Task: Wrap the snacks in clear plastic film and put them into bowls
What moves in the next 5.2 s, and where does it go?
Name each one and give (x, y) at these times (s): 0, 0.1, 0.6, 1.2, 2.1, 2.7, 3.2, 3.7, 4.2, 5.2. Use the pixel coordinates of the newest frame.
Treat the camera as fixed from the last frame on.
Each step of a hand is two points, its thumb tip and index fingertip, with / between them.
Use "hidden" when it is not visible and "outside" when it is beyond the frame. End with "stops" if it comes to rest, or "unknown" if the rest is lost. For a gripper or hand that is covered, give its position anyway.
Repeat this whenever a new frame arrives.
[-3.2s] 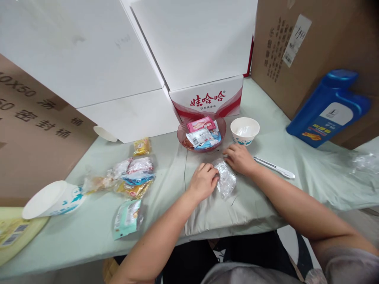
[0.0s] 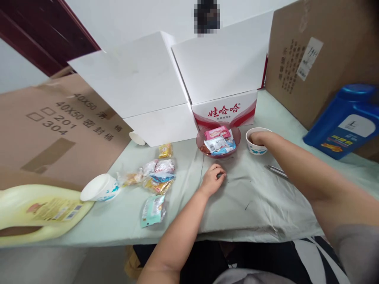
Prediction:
clear plastic film: (165, 166) (165, 166) (165, 166) (212, 162) (229, 171) (230, 174) (215, 169) (231, 176) (224, 173) (232, 180)
reddish-brown snack packet: (165, 166) (165, 166) (165, 166) (211, 162) (228, 172) (228, 175) (217, 170) (229, 174) stops
white utility knife: (276, 171) (276, 171) (276, 171) (281, 174) (272, 170) (267, 171) (277, 172) stops
left hand: (224, 174)/(225, 175) (224, 174)/(226, 175) (183, 163)/(185, 159) (209, 167)/(213, 160) (220, 178)/(225, 174) (229, 185)/(225, 170) (202, 167)/(202, 167) (222, 182)/(225, 175) (219, 179)/(219, 181) (215, 179)/(216, 178)

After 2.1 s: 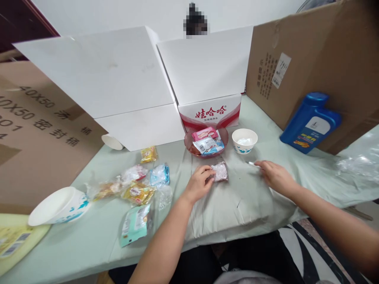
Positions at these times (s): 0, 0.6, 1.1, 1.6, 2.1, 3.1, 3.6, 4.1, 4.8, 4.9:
clear plastic film: (220, 171) (220, 173) (206, 170) (222, 175) (215, 172) (223, 178) (223, 186) (218, 185) (221, 186) (221, 189)
reddish-brown snack packet: (219, 172) (219, 175) (208, 171) (221, 174) (217, 170) (220, 172) (218, 173) (227, 166) (217, 138) (217, 138)
left hand: (211, 178)/(216, 174) (221, 185)/(216, 170) (193, 168)/(192, 169) (213, 182)/(216, 175) (211, 180)/(211, 182) (208, 179)/(209, 178) (219, 193)/(222, 193) (207, 189)/(202, 172) (206, 179)/(207, 174) (206, 181)/(209, 179)
right hand: (264, 170)/(253, 165) (257, 167)/(248, 168) (223, 176)/(217, 171) (239, 169)/(233, 174) (227, 177)/(219, 164) (237, 201)/(232, 203) (224, 184)/(215, 165) (232, 171)/(227, 159) (218, 157)/(215, 150) (219, 180)/(215, 173)

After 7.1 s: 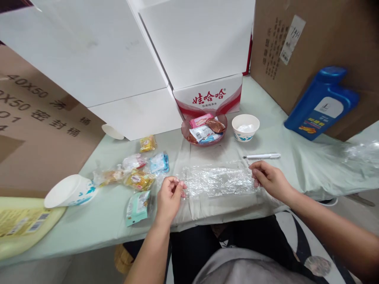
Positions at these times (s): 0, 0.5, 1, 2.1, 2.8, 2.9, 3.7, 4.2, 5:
clear plastic film: (219, 181) (216, 181) (224, 181) (225, 184) (222, 184) (224, 183) (239, 190) (234, 182) (236, 184)
left hand: (183, 181)/(178, 183) (186, 175)/(181, 171) (213, 189)/(214, 174) (194, 208)/(198, 208) (195, 182)/(195, 175) (212, 192)/(210, 176) (236, 212)/(238, 195) (233, 217)/(235, 194) (232, 207)/(234, 194)
right hand: (254, 170)/(250, 170) (244, 167)/(244, 164) (238, 166)/(236, 160) (268, 192)/(260, 190) (252, 174)/(252, 167) (239, 191)/(236, 173) (274, 227)/(258, 229) (227, 172)/(224, 168) (225, 171)/(220, 164)

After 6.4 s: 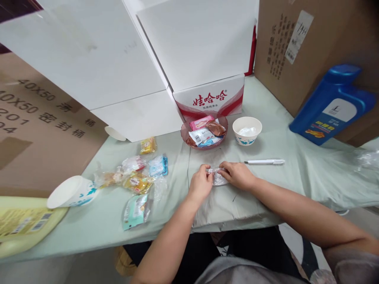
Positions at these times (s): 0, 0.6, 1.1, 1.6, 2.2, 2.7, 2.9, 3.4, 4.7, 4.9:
clear plastic film: (217, 176) (212, 178) (214, 176) (241, 135) (249, 131) stops
blue snack packet: (158, 166) (158, 166) (158, 166) (158, 166) (191, 160) (201, 165) (202, 165) (202, 168) (214, 169) (218, 167)
clear plastic film: (159, 177) (159, 177) (159, 177) (159, 177) (186, 165) (198, 166) (198, 167) (200, 168) (216, 175) (214, 176)
white utility knife: (265, 162) (265, 162) (265, 162) (265, 162) (257, 163) (231, 159) (222, 158) (246, 150) stops
left hand: (210, 173)/(211, 168) (207, 174)/(210, 171) (206, 178)/(208, 173) (208, 182)/(210, 175) (186, 174)/(193, 169) (188, 169)/(185, 164) (182, 169)/(179, 167) (195, 170)/(195, 166) (202, 180)/(202, 168) (214, 177)/(214, 165)
right hand: (220, 171)/(220, 168) (215, 180)/(213, 177) (220, 180)/(215, 179) (237, 131)/(238, 132) (263, 165)/(256, 162) (216, 167)/(208, 166) (232, 157)/(224, 158) (215, 171)/(212, 160) (225, 177)/(224, 171) (226, 182)/(218, 155)

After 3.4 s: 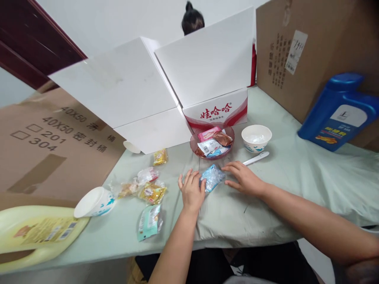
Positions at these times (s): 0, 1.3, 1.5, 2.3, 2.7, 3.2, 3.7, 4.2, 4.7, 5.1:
blue snack packet: (211, 178) (223, 178) (227, 177) (196, 152) (204, 135) stops
clear plastic film: (210, 178) (226, 185) (224, 186) (222, 190) (222, 191) (221, 187) (228, 207) (235, 214) (234, 202) (233, 200)
left hand: (205, 180)/(205, 176) (212, 190)/(211, 178) (224, 187)/(224, 174) (194, 148)/(195, 145) (197, 150)/(196, 144) (205, 216)/(207, 207) (195, 239)/(190, 245) (196, 232)/(193, 237) (200, 196)/(196, 189) (202, 193)/(201, 190)
right hand: (225, 181)/(221, 169) (235, 187)/(234, 181) (237, 192)/(227, 165) (237, 192)/(229, 170) (237, 192)/(228, 171) (232, 182)/(231, 157) (271, 235)/(255, 218) (276, 216)/(273, 221) (268, 189)/(263, 184) (267, 189)/(268, 186)

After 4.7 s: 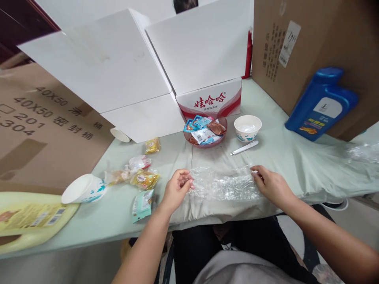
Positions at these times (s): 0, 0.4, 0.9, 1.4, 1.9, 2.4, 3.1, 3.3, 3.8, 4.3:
clear plastic film: (224, 185) (224, 185) (223, 183) (223, 184) (225, 184) (223, 184) (226, 194) (233, 197) (220, 182) (217, 179)
left hand: (193, 180)/(189, 174) (195, 179)/(194, 176) (190, 176)/(189, 176) (185, 179)/(183, 175) (192, 206)/(196, 205) (186, 187)/(186, 184) (207, 190)/(206, 184) (222, 192)/(217, 177) (225, 196)/(225, 182) (216, 189)/(222, 183)
right hand: (255, 174)/(251, 170) (254, 174)/(255, 172) (258, 169)/(257, 161) (255, 169)/(257, 159) (262, 202)/(257, 195) (258, 177)/(256, 178) (256, 211)/(247, 203) (263, 223)/(253, 224) (215, 168)/(210, 168) (211, 167)/(209, 166)

